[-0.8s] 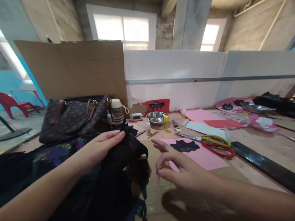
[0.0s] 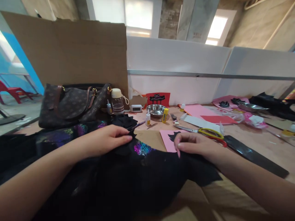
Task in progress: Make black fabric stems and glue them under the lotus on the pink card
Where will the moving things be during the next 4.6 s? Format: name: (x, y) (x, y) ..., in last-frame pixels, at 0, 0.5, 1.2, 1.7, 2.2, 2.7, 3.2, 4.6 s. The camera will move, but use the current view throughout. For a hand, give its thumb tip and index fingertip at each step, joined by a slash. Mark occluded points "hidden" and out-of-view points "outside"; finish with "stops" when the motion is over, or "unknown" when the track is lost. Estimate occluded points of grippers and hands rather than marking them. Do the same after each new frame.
black fabric piece with sequin patch: (150, 173) (156, 185) stops
small pink paper strip: (179, 153) (170, 157) (170, 158) stops
left hand: (132, 139)/(129, 145) (117, 142)/(123, 131) (110, 131)/(111, 131) (116, 131)/(119, 129) (120, 129)/(121, 131) (117, 133)/(123, 131) (116, 128)/(120, 126) (130, 126)/(130, 129)
right hand: (173, 146)/(177, 151) (166, 150)/(172, 157) (167, 149)/(171, 158) (166, 152)/(172, 160) stops

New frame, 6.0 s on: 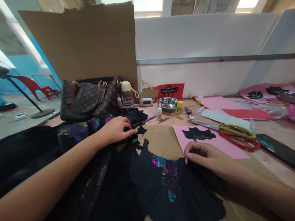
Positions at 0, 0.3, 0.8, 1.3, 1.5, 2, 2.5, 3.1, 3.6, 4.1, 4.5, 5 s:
black fabric piece with sequin patch: (168, 183) (168, 183) (168, 183) (168, 183) (173, 191) (180, 187) (184, 180) (186, 179) (191, 182) (195, 180) stops
small pink paper strip: (186, 160) (187, 161) (190, 156) (188, 157) (190, 162) (191, 154) (196, 149) (219, 183) outside outside outside (228, 208)
small black fabric scrap with hole: hidden hidden hidden hidden hidden (140, 196) (140, 196) hidden hidden hidden (151, 181) (162, 167)
ragged thin black fabric scrap: (141, 130) (141, 130) (149, 135) (146, 149) hidden hidden hidden hidden hidden hidden hidden hidden
left hand: (133, 132)/(132, 134) (137, 123)/(134, 124) (152, 128)/(146, 129) (153, 153)/(155, 145) (154, 170)/(160, 152) (156, 151)/(156, 151) (150, 147)/(149, 145) (164, 220)/(182, 186) (155, 202)/(165, 162) unknown
right hand: (181, 153)/(187, 160) (182, 154)/(188, 161) (187, 149)/(191, 156) (187, 152)/(187, 155) (188, 157)/(189, 160) (190, 151)/(192, 155) (192, 143)/(196, 148) (257, 208)/(257, 218) outside (256, 212)/outside (256, 209)/outside (264, 201)/outside

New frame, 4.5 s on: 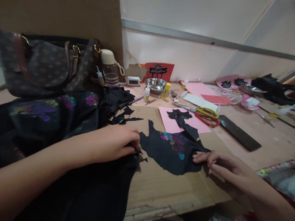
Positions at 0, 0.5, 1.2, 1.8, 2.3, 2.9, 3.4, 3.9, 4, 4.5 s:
black fabric piece with sequin patch: (173, 149) (173, 149) (173, 149) (173, 149) (173, 149) (176, 157) (163, 129) (124, 116) stops
small pink paper strip: (210, 171) (192, 165) (164, 155) (170, 147) (165, 142) (169, 137) (167, 176) (176, 146) (175, 141) (173, 139)
small black fabric scrap with hole: (137, 154) (148, 142) (155, 144) (162, 138) (158, 154) (157, 154) (156, 154) (162, 157) (162, 157) (164, 149)
left hand: (133, 148)/(137, 152) (146, 138)/(152, 134) (149, 140)/(154, 131) (146, 144)/(162, 143) (150, 169)/(164, 165) (154, 134)/(153, 127) (147, 113)/(142, 115) (129, 107)/(127, 104) (147, 137)/(146, 135) (159, 149)/(157, 158)
right hand: (208, 163)/(209, 172) (216, 158)/(219, 170) (159, 152)/(163, 152) (165, 143)/(170, 145) (162, 139)/(166, 140) (167, 135)/(170, 137) (170, 182)/(174, 180) (170, 138)/(174, 142) (170, 134)/(173, 138) (169, 132)/(173, 137)

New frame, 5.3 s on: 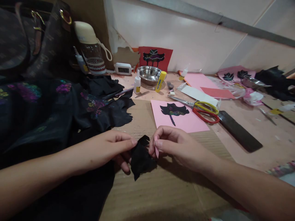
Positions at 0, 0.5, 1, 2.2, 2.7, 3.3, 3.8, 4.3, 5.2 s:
small pink paper strip: (157, 151) (148, 156) (160, 135) (158, 132) (162, 137) (157, 143) (152, 149) (151, 148) (148, 151)
small black fabric scrap with hole: (142, 158) (139, 160) (141, 135) (144, 169) (146, 171) stops
left hand: (147, 142)/(143, 158) (143, 155)/(147, 153) (124, 159)/(147, 151) (141, 165)/(147, 149) unknown
right hand: (149, 143)/(155, 146) (142, 156)/(146, 158) (156, 131)/(163, 136) (156, 127)/(161, 129) (159, 131)/(163, 135) (157, 134)/(159, 136) (160, 146)/(157, 145) (165, 171)/(161, 166) (161, 162)/(153, 159)

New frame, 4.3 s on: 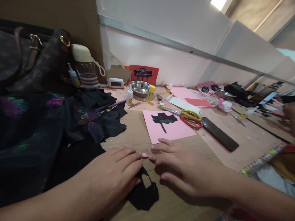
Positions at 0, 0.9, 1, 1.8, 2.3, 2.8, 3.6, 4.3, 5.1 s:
small pink paper strip: (146, 156) (143, 158) (140, 158) (134, 149) (135, 154) (134, 151) stops
white glue bottle with yellow label: (130, 96) (130, 96) (130, 96) (130, 96) (130, 96) (130, 95) (146, 125) (150, 134) (151, 142)
left hand: (140, 171)/(144, 165) (138, 161)/(144, 164) (136, 155)/(138, 162) (129, 145)/(132, 147) (129, 150)/(134, 154) (129, 146)/(132, 152) (128, 148)/(132, 152) (120, 187)/(136, 174) (122, 187)/(137, 176)
right hand: (161, 177)/(156, 173) (155, 168)/(148, 166) (151, 165)/(145, 161) (140, 157)/(141, 159) (147, 146)/(147, 148) (132, 99)/(134, 95) (141, 133)/(140, 127) (151, 136)/(146, 129) (152, 145)/(144, 141)

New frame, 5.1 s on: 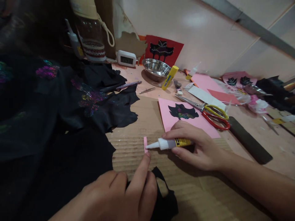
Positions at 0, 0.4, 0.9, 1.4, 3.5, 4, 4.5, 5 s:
small pink paper strip: (146, 145) (146, 145) (146, 145) (146, 145) (146, 145) (146, 145) (146, 145) (146, 136)
white glue bottle with yellow label: (171, 144) (173, 134) (171, 149) (175, 140) (172, 144) (186, 134) (177, 143) (173, 136)
left hand: (129, 189)/(146, 177) (130, 187)/(146, 175) (145, 192)/(150, 173) (150, 192)/(148, 173) (135, 182)/(145, 174) unknown
right hand: (172, 148)/(163, 141) (174, 139)/(167, 130) (171, 152)/(163, 150) (172, 145)/(165, 138) (172, 149)/(160, 142) (179, 140)/(173, 127) (176, 145)/(169, 138) (172, 139)/(166, 132)

